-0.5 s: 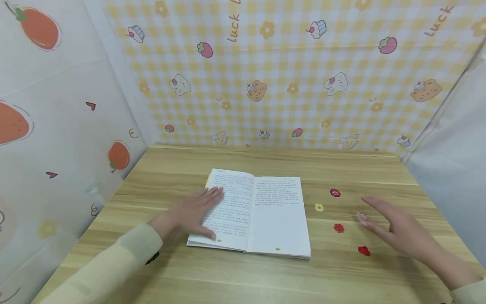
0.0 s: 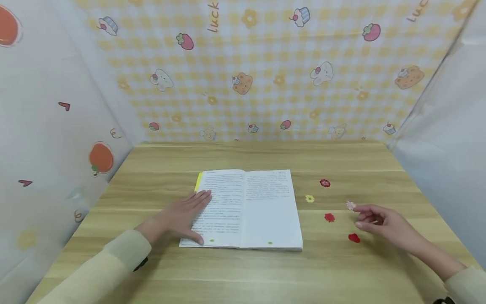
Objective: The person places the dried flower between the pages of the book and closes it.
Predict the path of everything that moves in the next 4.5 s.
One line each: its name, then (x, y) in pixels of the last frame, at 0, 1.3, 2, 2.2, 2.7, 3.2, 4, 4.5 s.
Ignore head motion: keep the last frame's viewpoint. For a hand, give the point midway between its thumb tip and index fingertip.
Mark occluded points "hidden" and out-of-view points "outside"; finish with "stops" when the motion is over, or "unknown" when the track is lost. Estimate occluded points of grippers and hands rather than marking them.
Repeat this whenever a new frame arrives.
small bright red dried flower: (354, 238) (352, 236) (351, 235) (351, 235) (351, 235) (351, 232) (341, 214) (314, 205)
right hand: (355, 218) (353, 237) (353, 237) (352, 235) (353, 238) (354, 235) (343, 218) (314, 205)

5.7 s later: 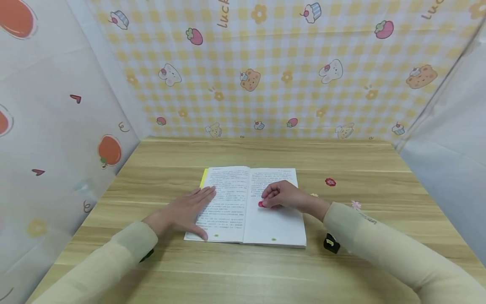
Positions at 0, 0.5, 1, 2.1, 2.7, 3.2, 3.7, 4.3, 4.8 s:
small bright red dried flower: (262, 203) (254, 207) (253, 209) (253, 208) (253, 208) (253, 208) (253, 208) (253, 208) hidden
right hand: (260, 204) (253, 207) (251, 208) (286, 173) (289, 173) (292, 167) (297, 169) (276, 184) (249, 195)

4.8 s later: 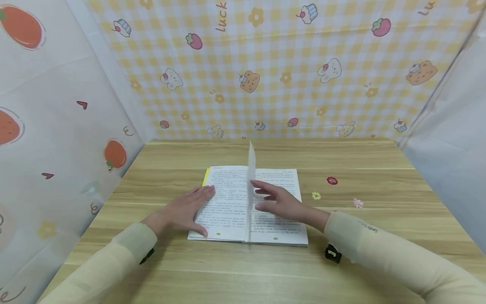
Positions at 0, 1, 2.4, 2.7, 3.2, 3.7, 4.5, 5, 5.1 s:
left hand: (208, 212) (210, 194) (219, 213) (218, 213) unknown
right hand: (250, 195) (235, 215) (233, 217) (244, 209) (291, 200) (344, 190) (363, 196) (357, 200) (357, 200)

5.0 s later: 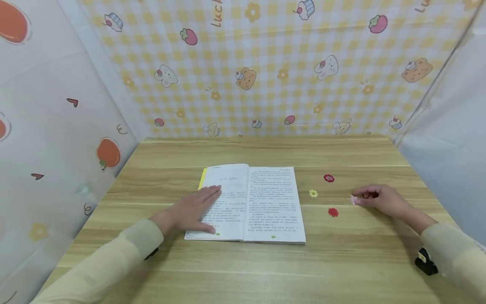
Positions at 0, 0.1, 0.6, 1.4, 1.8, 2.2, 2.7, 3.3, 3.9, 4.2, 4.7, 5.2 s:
pale pink dried flower: (355, 200) (355, 200) (355, 201) (355, 196) (345, 191) (329, 188) (300, 187) (267, 195) (253, 200) stops
right hand: (353, 198) (353, 198) (353, 201) (354, 196) (346, 192) (329, 188) (298, 186) (265, 194) (250, 201) (250, 203) (251, 202) (254, 196)

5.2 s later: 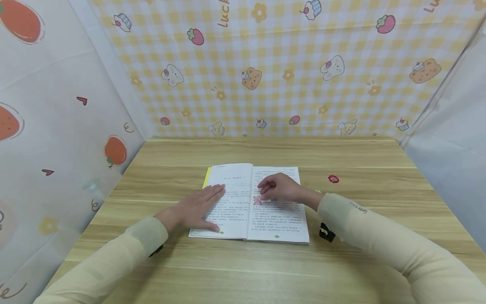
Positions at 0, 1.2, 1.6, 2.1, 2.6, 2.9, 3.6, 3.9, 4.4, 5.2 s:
right hand: (258, 195) (288, 169) (291, 171) (292, 170) (295, 166) (299, 170) (285, 188) (273, 189) (252, 194) (245, 208)

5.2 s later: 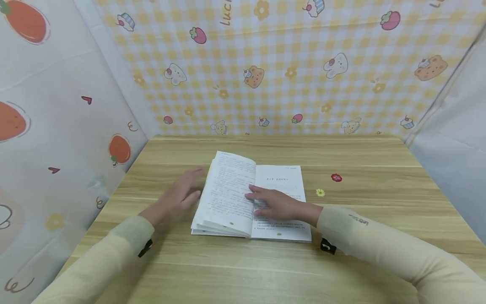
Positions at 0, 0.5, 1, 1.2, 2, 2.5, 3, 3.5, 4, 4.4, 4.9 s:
left hand: (198, 181) (222, 199) unknown
right hand: (247, 206) (243, 208) (242, 208) (242, 208) (251, 206) (285, 201) (310, 192) (336, 205) (337, 211) stops

